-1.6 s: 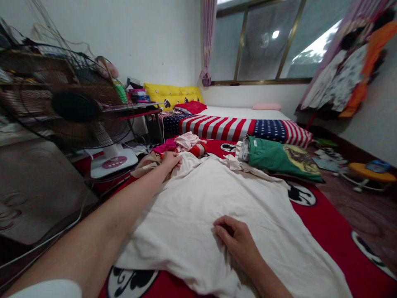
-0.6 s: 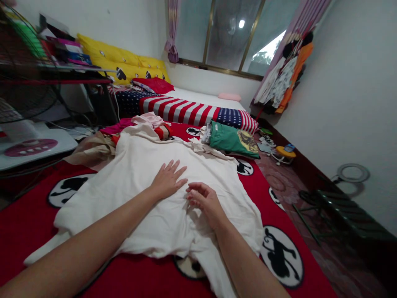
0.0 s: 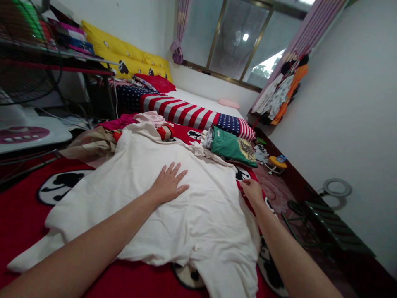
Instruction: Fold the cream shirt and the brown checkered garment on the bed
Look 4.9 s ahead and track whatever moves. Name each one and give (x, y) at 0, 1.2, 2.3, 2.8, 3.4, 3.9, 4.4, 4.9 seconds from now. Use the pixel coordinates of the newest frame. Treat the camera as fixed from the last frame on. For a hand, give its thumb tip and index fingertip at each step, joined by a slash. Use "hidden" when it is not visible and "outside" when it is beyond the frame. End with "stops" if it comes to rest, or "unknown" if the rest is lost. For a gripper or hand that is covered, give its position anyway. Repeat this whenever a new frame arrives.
cream shirt: (172, 199) (175, 197) (180, 204) (184, 201) (175, 179) (174, 178) (179, 192) (173, 219)
right hand: (239, 182)/(240, 182) (257, 236)/(249, 230) (264, 296)/(246, 283) unknown

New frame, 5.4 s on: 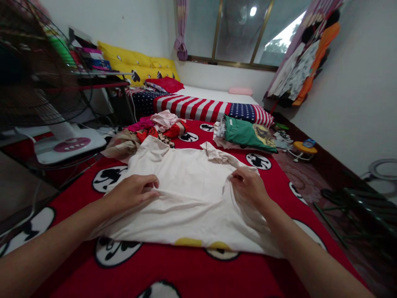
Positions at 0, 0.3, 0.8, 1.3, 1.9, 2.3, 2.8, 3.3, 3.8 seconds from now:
left hand: (158, 194)/(154, 192) (133, 197)/(129, 194) (103, 223)/(95, 219) (87, 198)/(89, 202) (125, 177)/(123, 176) (159, 188)/(163, 187) (169, 192)/(165, 195) (159, 193)/(157, 186) (151, 185)/(152, 177)
right hand: (234, 180)/(232, 180) (228, 186)/(224, 182) (188, 240)/(186, 240) (190, 233)/(190, 240) (208, 195)/(209, 198) (210, 195)/(208, 199) (240, 190)/(236, 187) (243, 182)/(241, 169) (274, 220)/(278, 226)

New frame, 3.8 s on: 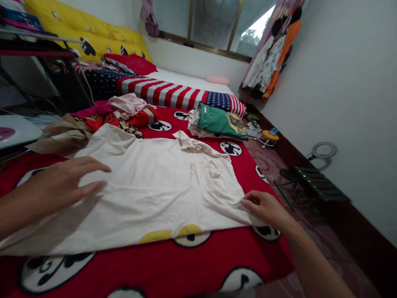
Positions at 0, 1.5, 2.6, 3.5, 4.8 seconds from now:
left hand: (106, 183)/(108, 173) (211, 173)/(218, 171) (191, 164)/(196, 158) (195, 170)/(196, 170) (184, 157)/(185, 146)
right hand: (241, 201)/(244, 206) (253, 210)/(247, 203) (225, 165)/(222, 156) (214, 162)/(211, 163) (202, 129)/(200, 129)

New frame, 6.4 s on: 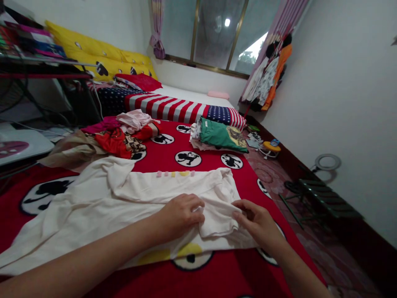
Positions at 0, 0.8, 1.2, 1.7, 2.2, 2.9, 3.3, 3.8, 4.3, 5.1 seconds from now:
cream shirt: (158, 215) (158, 214) (159, 215) (159, 217) (159, 216) (169, 214) (168, 214) (168, 215) (165, 215) (160, 216)
left hand: (197, 221)/(202, 223) (216, 210)/(216, 181) (217, 210)/(217, 182) (219, 209)/(221, 187) (220, 210)/(222, 190) (107, 176)/(115, 173) (118, 172)/(137, 158) (91, 161)/(106, 159) unknown
right hand: (233, 215)/(229, 210) (222, 172)/(226, 175) (227, 170)/(227, 169) (227, 171)/(231, 170) (225, 180)/(224, 170) (206, 192)/(203, 190) (172, 203)/(166, 206) (174, 200)/(170, 204) (175, 205)/(172, 206) (189, 202)/(184, 195)

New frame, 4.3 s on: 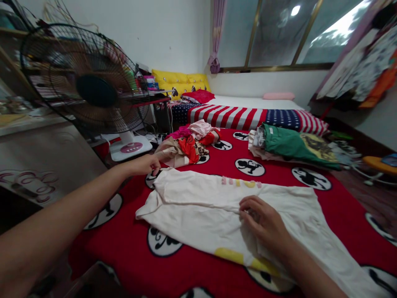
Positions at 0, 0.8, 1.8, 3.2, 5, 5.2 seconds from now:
cream shirt: (233, 217) (231, 216) (231, 216) (221, 213) (231, 216) (252, 218)
right hand: (245, 211)/(242, 211) (261, 212)/(256, 203) (271, 226)/(264, 221) (310, 201)/(306, 199) (242, 236)/(236, 214) (208, 247)/(215, 195)

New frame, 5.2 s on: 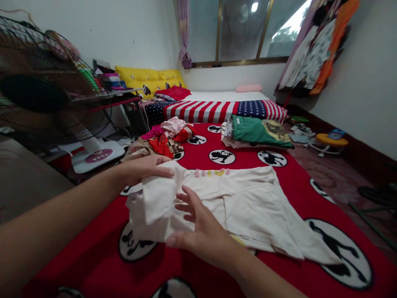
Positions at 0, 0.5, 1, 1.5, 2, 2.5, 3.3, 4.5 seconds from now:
cream shirt: (214, 203) (253, 207) (255, 206) (255, 206) (251, 205) (250, 203) (250, 210) (249, 213)
left hand: (176, 175)/(176, 174) (221, 184)/(222, 177) (237, 246)/(242, 218) (224, 228)/(220, 228) (222, 174)/(223, 162) (215, 169)/(211, 159) (266, 205)/(266, 184) (265, 203)/(262, 179)
right hand: (169, 239)/(181, 189) (286, 193)/(286, 186) (291, 201)/(296, 189) (296, 208)/(295, 197) (237, 231)/(220, 212) (223, 233)/(215, 229) (270, 192)/(267, 189) (280, 170)/(282, 173)

